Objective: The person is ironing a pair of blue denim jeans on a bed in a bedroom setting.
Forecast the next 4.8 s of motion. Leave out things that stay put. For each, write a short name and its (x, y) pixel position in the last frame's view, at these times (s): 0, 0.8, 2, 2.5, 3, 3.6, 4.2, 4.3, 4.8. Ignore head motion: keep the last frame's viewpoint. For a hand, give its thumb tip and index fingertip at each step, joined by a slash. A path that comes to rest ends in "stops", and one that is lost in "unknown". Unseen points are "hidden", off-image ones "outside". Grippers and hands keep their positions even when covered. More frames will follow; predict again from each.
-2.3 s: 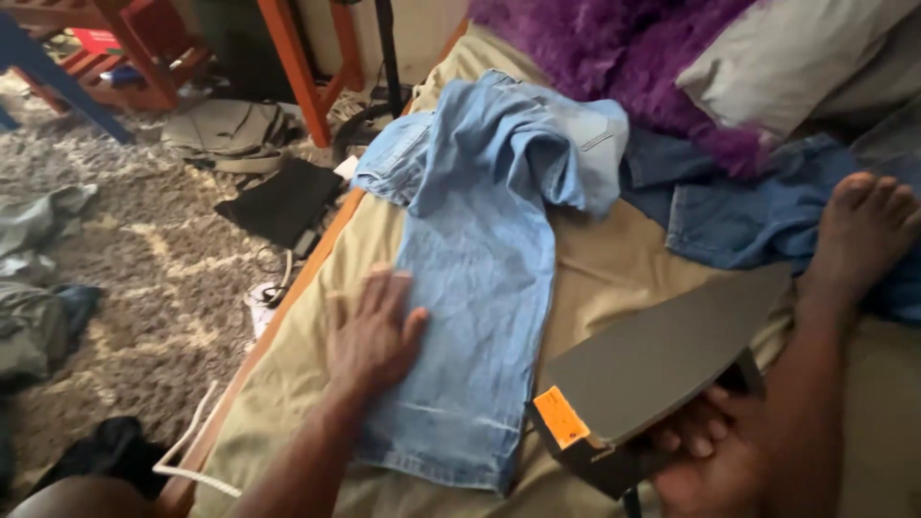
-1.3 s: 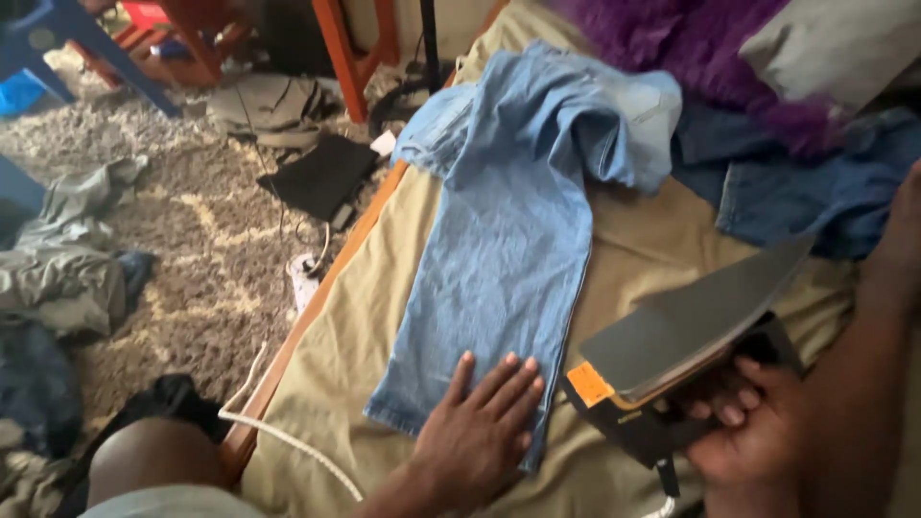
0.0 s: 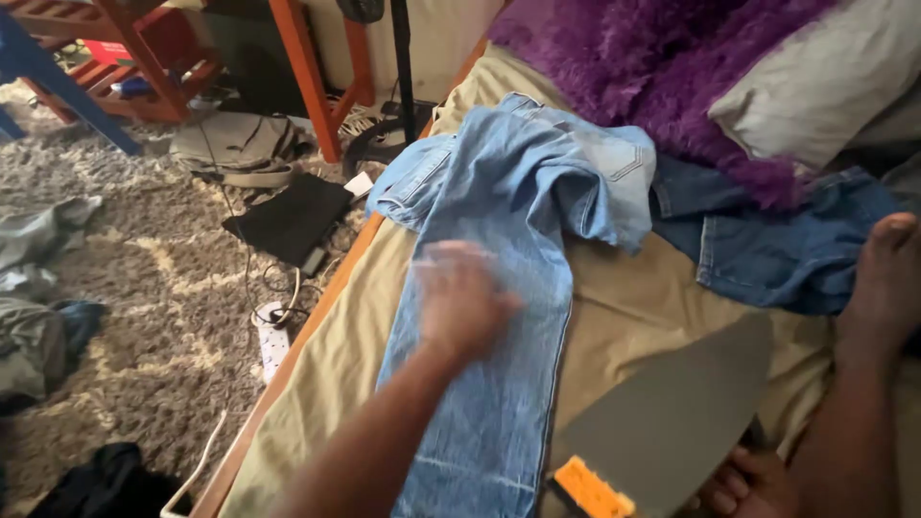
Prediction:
black clothes iron with white cord: (666, 429) (684, 422) (560, 418) (507, 389) (482, 410) outside outside outside outside
left hand: (513, 304)/(484, 260) (564, 317)/(562, 294) (459, 438)/(446, 382) (408, 415)/(402, 369) (395, 408)/(393, 366) (369, 489)/(356, 517) (355, 483)/(337, 499) (356, 477)/(339, 495) (359, 477)/(346, 489)
right hand: (741, 442)/(725, 437) (738, 447)/(715, 440) (601, 367)/(603, 371) (494, 319)/(532, 315) (453, 347)/(482, 342) outside/(475, 491) outside/(476, 511) outside/(472, 513) outside/(480, 517)

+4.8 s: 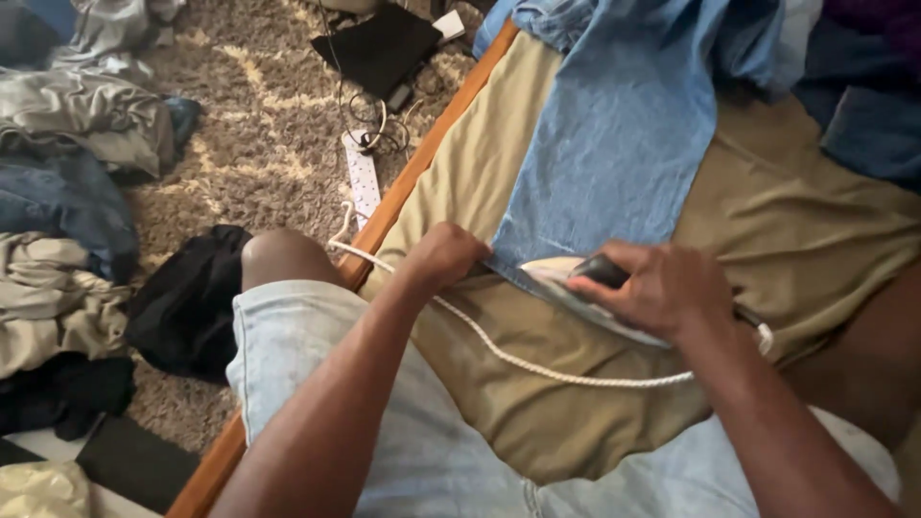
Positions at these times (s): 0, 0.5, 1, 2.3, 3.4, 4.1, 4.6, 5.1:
black clothes iron with white cord: (619, 298) (608, 290) (572, 277) (574, 275) (568, 271) (638, 304) (625, 293) (581, 284)
left hand: (484, 254)/(468, 265) (493, 265)/(477, 273) (487, 267)/(477, 272) (483, 262)/(476, 267) (451, 226)/(449, 234) (555, 209)/(566, 170) (550, 211)/(560, 171) (545, 211)/(556, 174)
right hand: (573, 288)/(606, 273) (560, 280)/(595, 265) (531, 261)/(575, 253) (530, 255)/(574, 246) (525, 260)/(566, 247) (585, 285)/(628, 276) (585, 289)/(623, 277) (534, 281)/(580, 268)

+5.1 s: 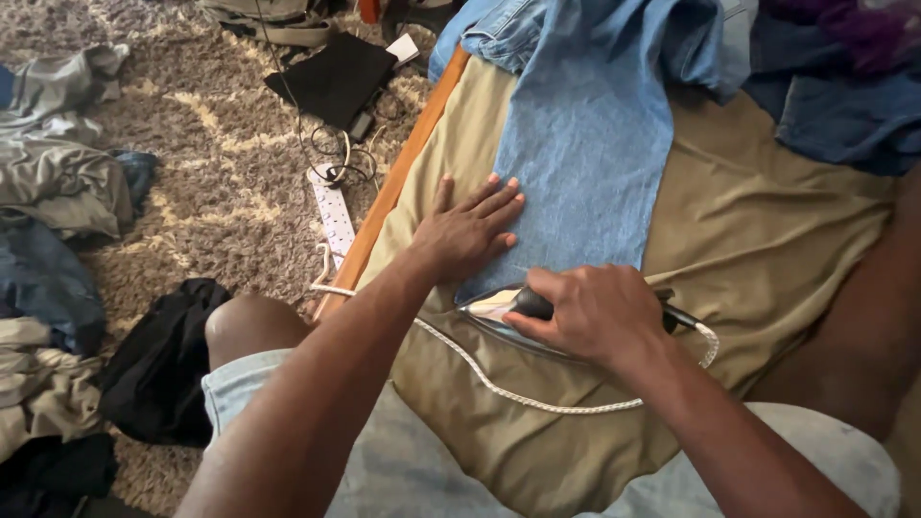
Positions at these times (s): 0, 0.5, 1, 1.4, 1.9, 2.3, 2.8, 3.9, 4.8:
black clothes iron with white cord: (554, 317) (601, 335) (579, 329) (557, 318) (552, 315) (546, 311) (539, 297) (526, 288) (532, 300)
left hand: (512, 239)/(519, 199) (490, 246)/(486, 206) (481, 272)/(489, 235) (476, 270)/(485, 238) (475, 269)/(482, 237) (475, 272)/(470, 241) (476, 272)/(472, 243) (474, 277)/(461, 229) (471, 267)/(463, 227)
right hand: (506, 319)/(551, 299) (575, 289)/(597, 258) (590, 266)/(603, 244) (558, 256)/(570, 238) (541, 253)/(551, 229) (538, 246)/(548, 222) (533, 243)/(546, 220) (502, 239)/(507, 217) (523, 238)/(533, 216)

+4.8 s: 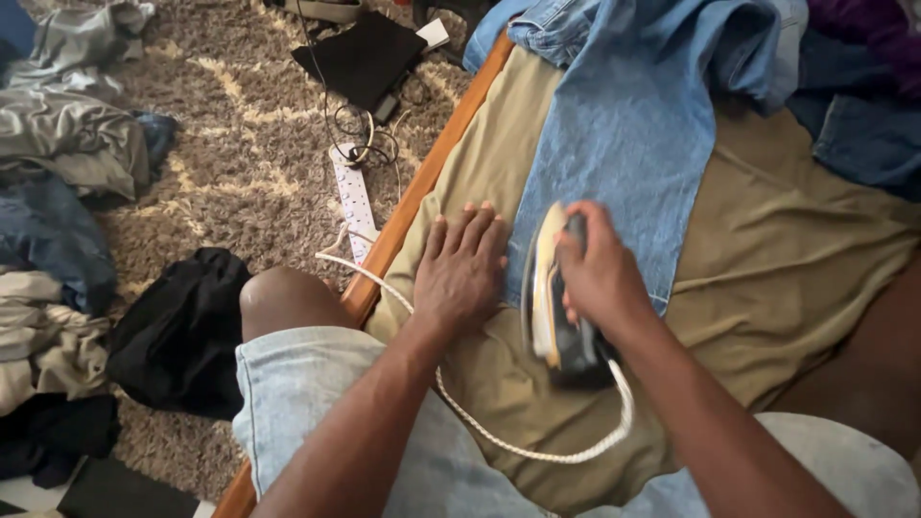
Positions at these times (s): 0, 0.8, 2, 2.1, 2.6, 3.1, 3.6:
black clothes iron with white cord: (564, 299) (662, 283) (607, 243) (593, 253) (567, 253) (557, 246) (554, 229)
left hand: (502, 260)/(496, 219) (594, 270)/(593, 225) (513, 242)/(506, 200) (513, 242)/(505, 200) (508, 243)/(493, 193) (498, 249)/(491, 193) (499, 254)/(492, 193)
right hand: (561, 236)/(571, 213) (675, 217)/(690, 200) (595, 195)/(601, 182) (585, 195)/(593, 181) (548, 193)/(555, 181) (534, 190)/(542, 175) (544, 163)/(559, 152)

